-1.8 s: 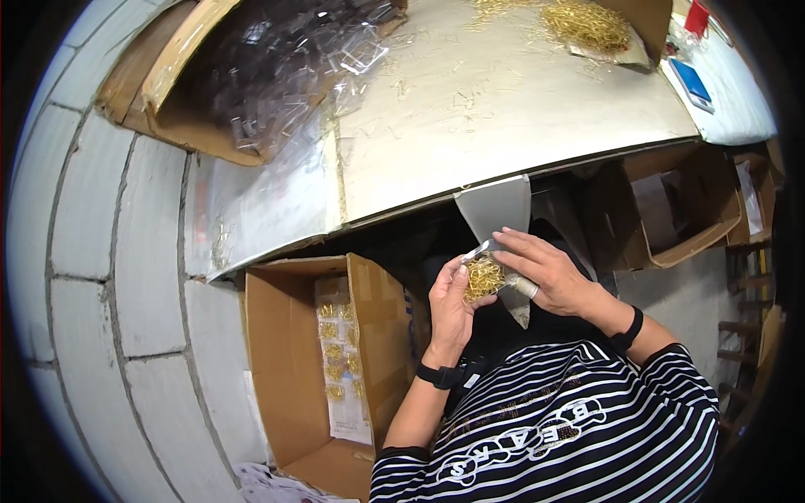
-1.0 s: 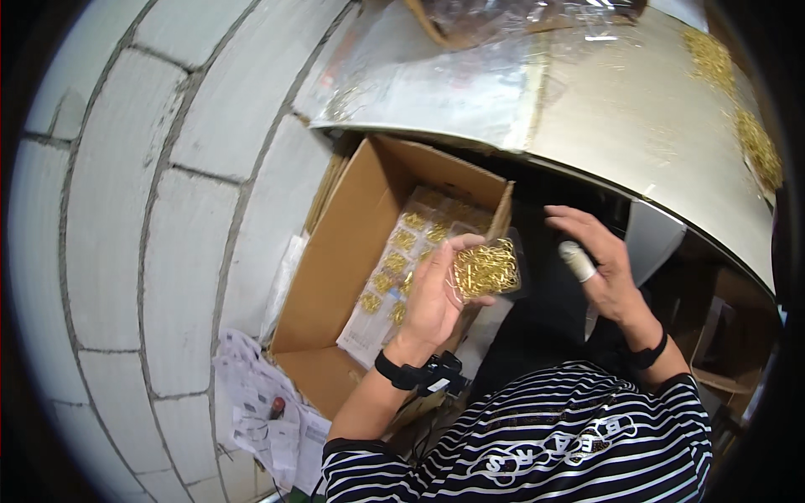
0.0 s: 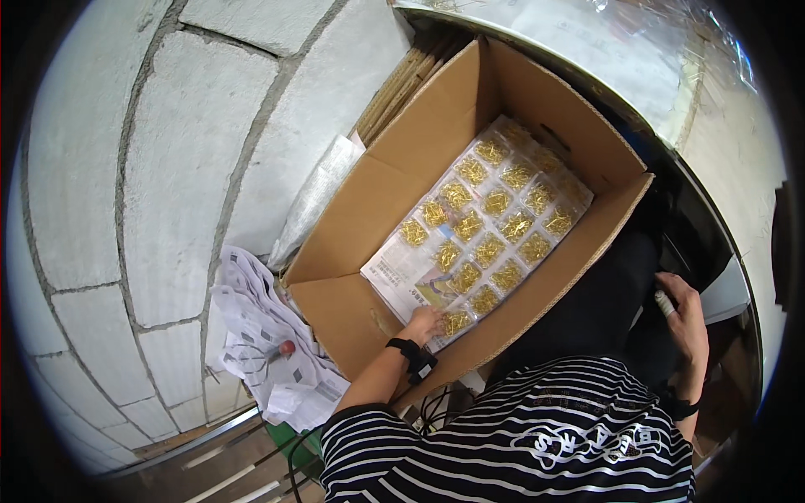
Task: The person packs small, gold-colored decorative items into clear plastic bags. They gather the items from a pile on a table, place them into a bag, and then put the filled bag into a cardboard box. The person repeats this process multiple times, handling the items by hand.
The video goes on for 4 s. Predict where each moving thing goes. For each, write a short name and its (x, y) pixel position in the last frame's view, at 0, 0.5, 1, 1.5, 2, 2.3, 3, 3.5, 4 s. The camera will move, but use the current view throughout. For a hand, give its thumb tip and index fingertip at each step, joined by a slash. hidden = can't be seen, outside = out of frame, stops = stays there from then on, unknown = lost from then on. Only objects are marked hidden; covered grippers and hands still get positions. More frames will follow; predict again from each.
left hand: (441, 312)/(446, 309) (460, 205)/(463, 201) (494, 143)/(489, 142) (470, 134)/(463, 135) (623, 131)/(618, 127) (649, 135)/(645, 137) (684, 131)/(680, 136) (722, 116)/(719, 105) (739, 108)/(736, 94)
right hand: (664, 300)/(661, 277) (749, 233)/(751, 212) unknown

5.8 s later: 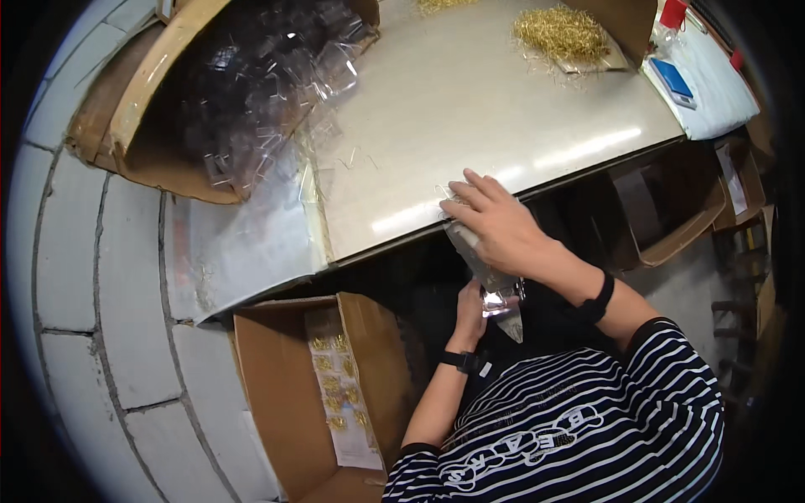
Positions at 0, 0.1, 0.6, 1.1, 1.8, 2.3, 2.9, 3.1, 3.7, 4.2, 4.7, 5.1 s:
clear plastic case of gold clips: (501, 298) (504, 298) (502, 306) (496, 308) (492, 308) (494, 305) (503, 298) (504, 295) (505, 315) (507, 305) (494, 306) (476, 322)
left hand: (478, 275)/(494, 271) (478, 279)/(494, 277) (479, 285)/(494, 285) (480, 291)/(490, 287) (475, 293)/(483, 288) (468, 284)/(484, 283) (479, 282)/(493, 279) (481, 277)/(494, 273) (482, 292)/(504, 296) (486, 282)/(503, 279) (477, 291)/(487, 286) (463, 313)/(468, 306)
right hand: (474, 226)/(453, 204) (505, 238)/(485, 219) (518, 307)/(500, 289) (553, 101)/(549, 82) (496, 66)/(500, 51) (511, 112)/(517, 88) (477, 171)/(460, 154) (473, 218)/(455, 200) (537, 301)/(525, 283) (539, 312)/(524, 297) (539, 270)/(523, 250) (566, 100)/(570, 80)

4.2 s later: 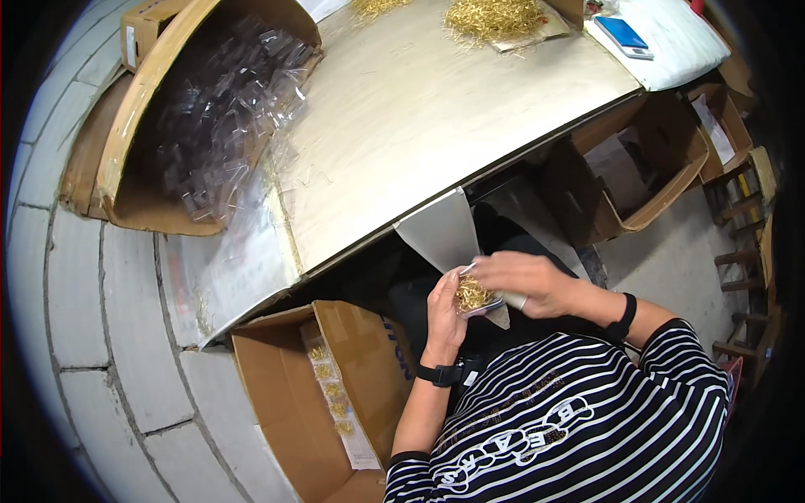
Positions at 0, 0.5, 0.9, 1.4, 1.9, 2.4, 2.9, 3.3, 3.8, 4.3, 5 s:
clear plastic case of gold clips: (475, 293) (465, 295) (453, 314) (455, 319) (481, 287) (481, 282) (474, 304) (459, 304) (426, 314) (330, 429) (411, 433)
left hand: (451, 274)/(469, 268) (444, 283)/(456, 277) (439, 307)/(444, 299) (429, 307)/(445, 301) (456, 272)/(470, 267) (456, 268)/(470, 260) (449, 291)/(466, 284) (436, 291)/(449, 281) (392, 314)/(410, 297) (312, 437)/(319, 427) (399, 439)/(402, 436)
right hand: (504, 296)/(482, 283) (498, 254)/(476, 237) (507, 79)/(510, 58) (486, 96)/(483, 74) (456, 150)/(440, 127) (495, 265)/(463, 251) (495, 297)/(469, 277) (485, 324)/(455, 312) (479, 276)/(454, 261) (462, 243)/(434, 238) (436, 283)/(409, 284)

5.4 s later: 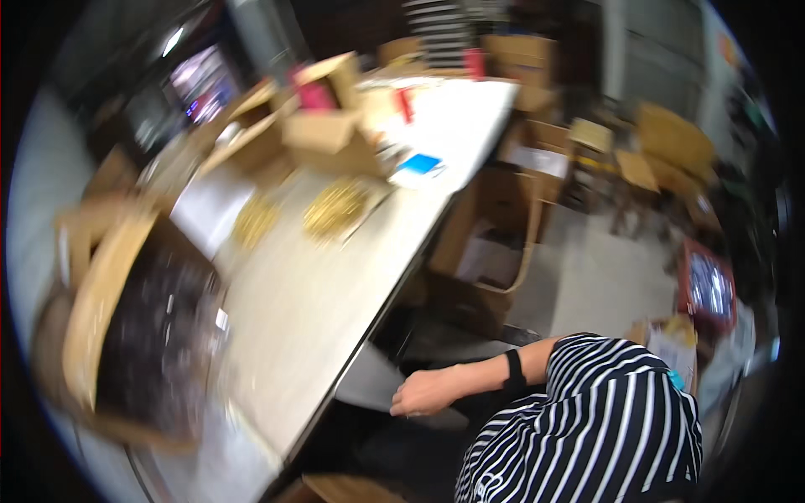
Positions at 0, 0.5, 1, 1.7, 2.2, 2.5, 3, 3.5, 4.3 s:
folded newspaper scoop: (362, 209) (362, 209) (362, 209) (387, 215) (385, 225) (355, 201) (344, 207) (331, 245) (308, 263)
tangled clump of gold clips: (333, 207) (333, 207) (333, 207) (333, 207) (350, 216) (315, 214) (279, 264) (301, 277) (300, 294)
left hand: (365, 492)/(371, 486) (443, 342)/(442, 342) (393, 384)/(394, 381) (302, 331)/(305, 333) (366, 232)/(354, 221) (302, 239)/(296, 239) (299, 283)/(289, 286) (347, 285)/(336, 285) (317, 392)/(305, 386)
right hand: (418, 411)/(407, 407) (535, 324)/(533, 320) (505, 311)/(494, 303) (411, 211)/(418, 208) (395, 223)/(400, 225) (381, 207)/(377, 200) (366, 222)/(366, 224) (349, 239)/(349, 267) (328, 279)/(329, 280)

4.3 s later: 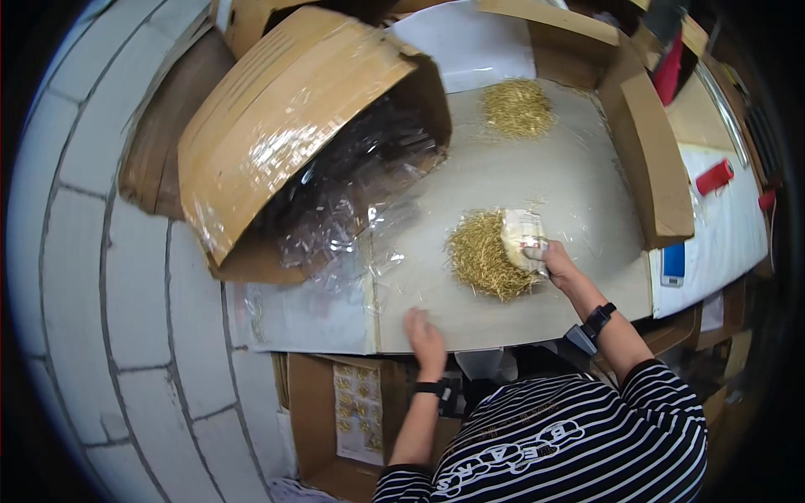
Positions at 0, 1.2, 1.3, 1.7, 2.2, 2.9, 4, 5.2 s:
folded newspaper scoop: (525, 240) (521, 202) (520, 202) (519, 194) (498, 181) (435, 181) (594, 162) (613, 182)
tangled clump of gold clips: (491, 253) (485, 233) (484, 230) (485, 225) (463, 216) (405, 218) (560, 203) (584, 223)
left hand: (430, 327)/(425, 313) (387, 317)/(361, 314) stops
right hand: (524, 252)/(523, 245) (533, 218)/(527, 214) (528, 216)/(524, 212) (526, 210)/(521, 205) (507, 198)/(504, 195) (449, 196)/(452, 186) (611, 179)/(607, 169) (622, 200)/(619, 191)

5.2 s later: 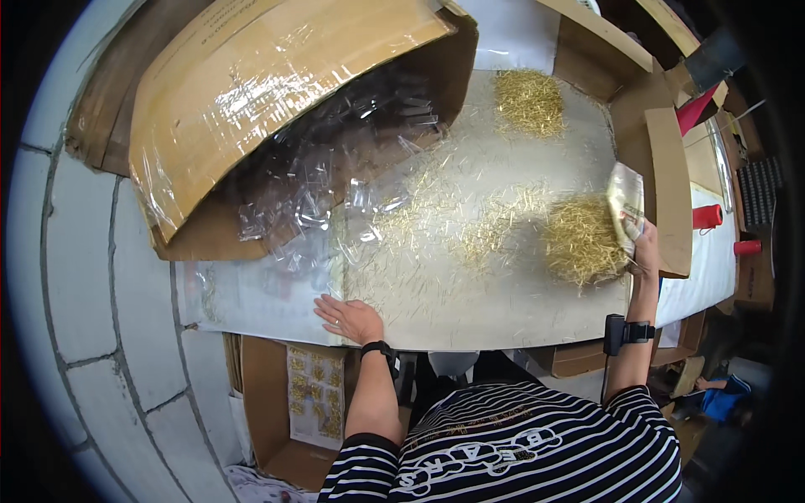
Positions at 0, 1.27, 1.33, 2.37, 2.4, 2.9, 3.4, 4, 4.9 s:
folded newspaper scoop: (626, 207) (620, 169) stops
tangled clump of gold clips: (585, 239) (591, 163) stops
right hand: (628, 226)/(624, 215) (530, 194)/(525, 183) (532, 194)/(529, 182) (537, 181)/(535, 174) (538, 180)/(536, 174) (534, 176)/(535, 174) (528, 199)/(530, 198) (541, 185)/(543, 183) (541, 184)/(542, 178)

